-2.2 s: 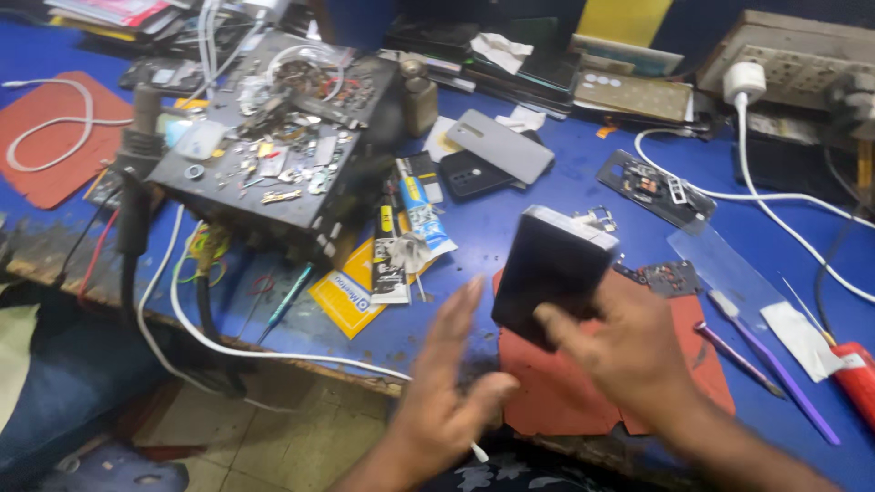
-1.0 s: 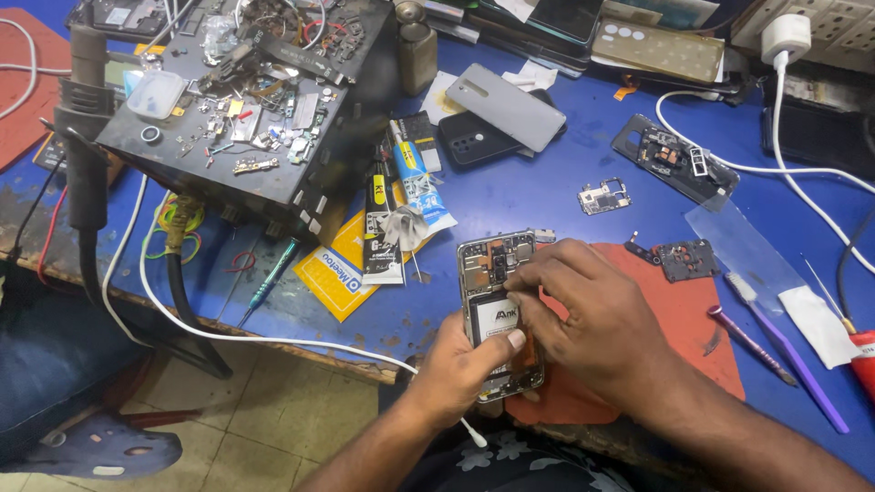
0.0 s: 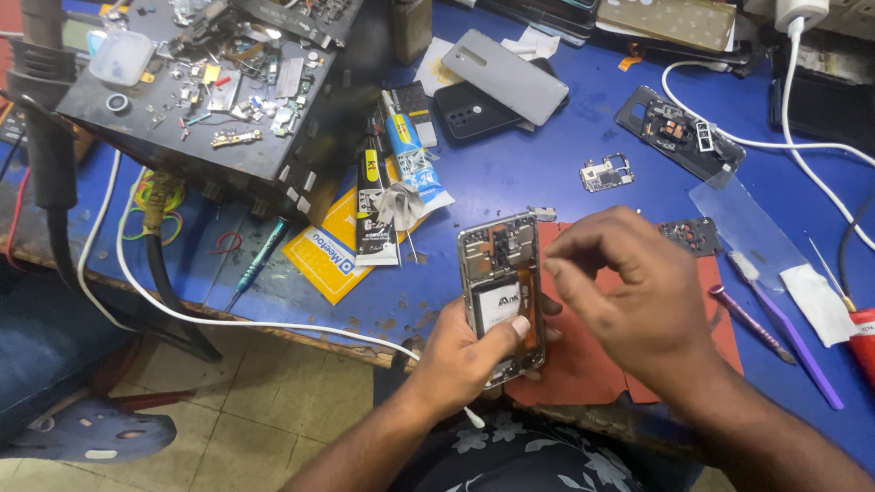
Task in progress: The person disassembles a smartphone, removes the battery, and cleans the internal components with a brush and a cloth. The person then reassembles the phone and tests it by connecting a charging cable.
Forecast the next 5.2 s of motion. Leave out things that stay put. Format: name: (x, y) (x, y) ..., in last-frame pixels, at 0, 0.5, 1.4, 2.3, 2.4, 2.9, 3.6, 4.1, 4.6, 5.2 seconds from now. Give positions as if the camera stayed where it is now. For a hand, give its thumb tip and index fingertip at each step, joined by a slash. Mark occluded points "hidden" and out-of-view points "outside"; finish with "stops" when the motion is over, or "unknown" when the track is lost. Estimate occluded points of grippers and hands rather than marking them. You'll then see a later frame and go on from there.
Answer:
opened smartphone: (502, 298) (500, 289) (503, 311) (475, 286) (469, 283) (460, 275) (460, 275) (459, 275) (467, 276) (469, 279)
orange flex ribbon cable: (532, 301) hidden hidden (506, 292) (501, 284) (496, 275) (497, 275) (498, 276) (530, 272) (500, 260)
left hand: (521, 321)/(541, 305) (525, 323)/(532, 325) (534, 338)/(543, 313) (495, 305)/(522, 276) (486, 294)/(515, 267) (481, 287)/(506, 258) (483, 289)/(508, 262) (484, 288)/(508, 262) (479, 288)/(504, 259) (485, 295)/(509, 255)
right hand: (552, 270)/(555, 254) (535, 280)/(540, 263) (541, 314)/(549, 296) (583, 301)/(591, 281) (562, 313)/(570, 293) (519, 324)/(533, 311) (518, 320)/(544, 305) (522, 322)/(543, 306) (563, 287)/(560, 276) (585, 247)/(582, 231)

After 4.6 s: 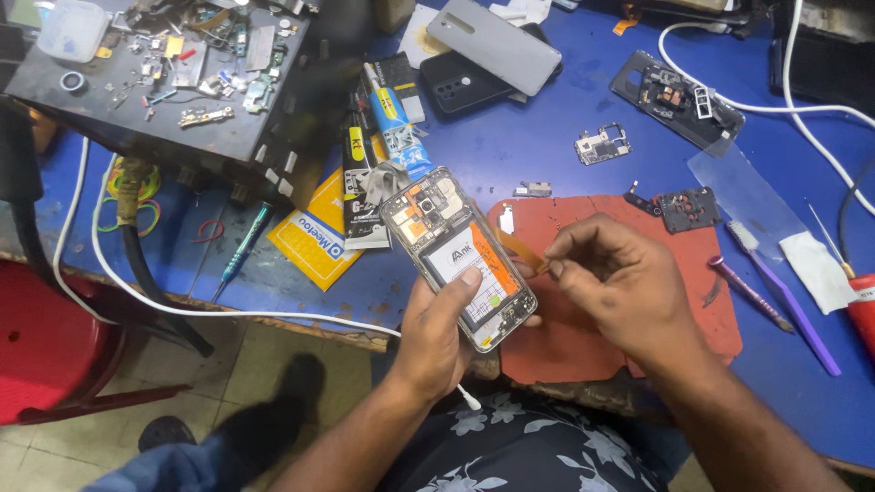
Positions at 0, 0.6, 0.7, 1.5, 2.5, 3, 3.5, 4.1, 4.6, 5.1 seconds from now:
opened smartphone: (458, 260) (460, 262) (461, 262) (465, 268) (485, 330) (480, 206) (470, 252) (423, 222) (366, 237) (607, 240)
orange flex ribbon cable: (524, 253) (492, 241) (482, 237) (399, 207) (243, 286) (201, 270) hidden hidden hidden hidden
white charging cable: (205, 313) (205, 313) (205, 313) (205, 313) (205, 313) (205, 313) (205, 313) (220, 313) (228, 316) (297, 313)
left hand: (471, 271)/(496, 240) (477, 278)/(501, 236) (479, 276)/(501, 233) (478, 282)/(495, 236) (479, 262)/(495, 247) (466, 262)/(482, 238) (478, 258)/(508, 225) (430, 231)/(458, 190) (384, 268)/(410, 219) (337, 257)/(364, 222)
right hand: (558, 267)/(554, 256) (580, 224)/(576, 208) (574, 203)/(571, 181) (457, 187)/(456, 155) (308, 231)/(304, 218) (319, 280)/(311, 255) (687, 195)/(679, 181) (484, 406)/(458, 381) (497, 347)/(483, 292) (590, 304)/(589, 266)

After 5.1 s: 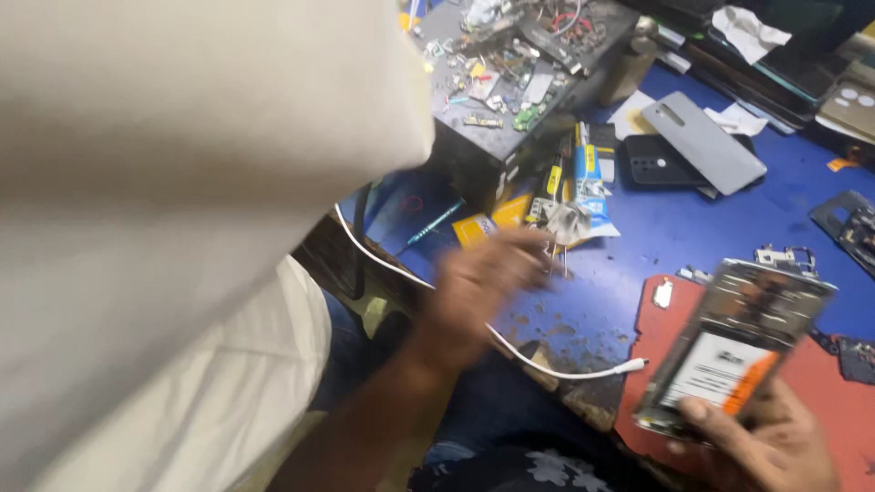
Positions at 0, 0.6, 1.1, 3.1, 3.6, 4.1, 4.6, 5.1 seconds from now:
opened smartphone: (734, 353) (747, 374) (746, 370) hidden hidden hidden (744, 351) (797, 368)
white charging cable: hidden hidden hidden (301, 184) (319, 204) (266, 247) (339, 284) (353, 311)
left hand: (515, 261)/(540, 244) (306, 214)/(303, 197) (302, 220)/(285, 196) (308, 224)/(285, 201) (321, 227)/(318, 222) (279, 274)/(286, 256) (355, 339)/(366, 348) (408, 445)/(417, 443)
right hand: (696, 407)/(705, 371) (708, 412)/(731, 378) (703, 417)/(723, 381) unknown

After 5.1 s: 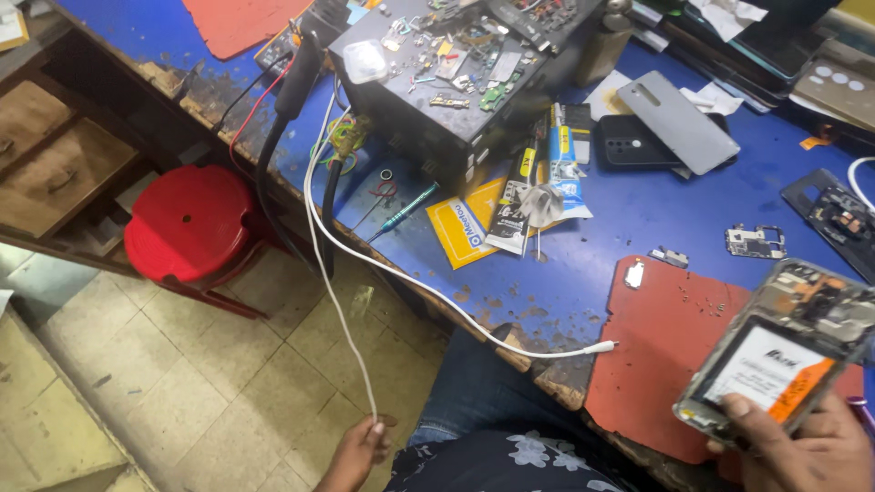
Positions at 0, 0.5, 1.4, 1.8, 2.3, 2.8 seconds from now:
opened smartphone: (777, 355) (837, 328) (736, 330) (765, 336) (754, 335) (773, 329)
white charging cable: (330, 287) (290, 260) (405, 243) (396, 242) (409, 252) (458, 262)
left hand: (384, 422)/(394, 421) (409, 378)/(405, 358) (652, 383)/(643, 380) (640, 371)/(622, 375) (638, 369)/(626, 360) (715, 391)/(780, 271)
right hand: (738, 400)/(747, 372) (798, 384)/(798, 343) (709, 362)/(702, 335) (695, 369)/(721, 343) (685, 369)/(706, 339) (717, 393)/(689, 348)

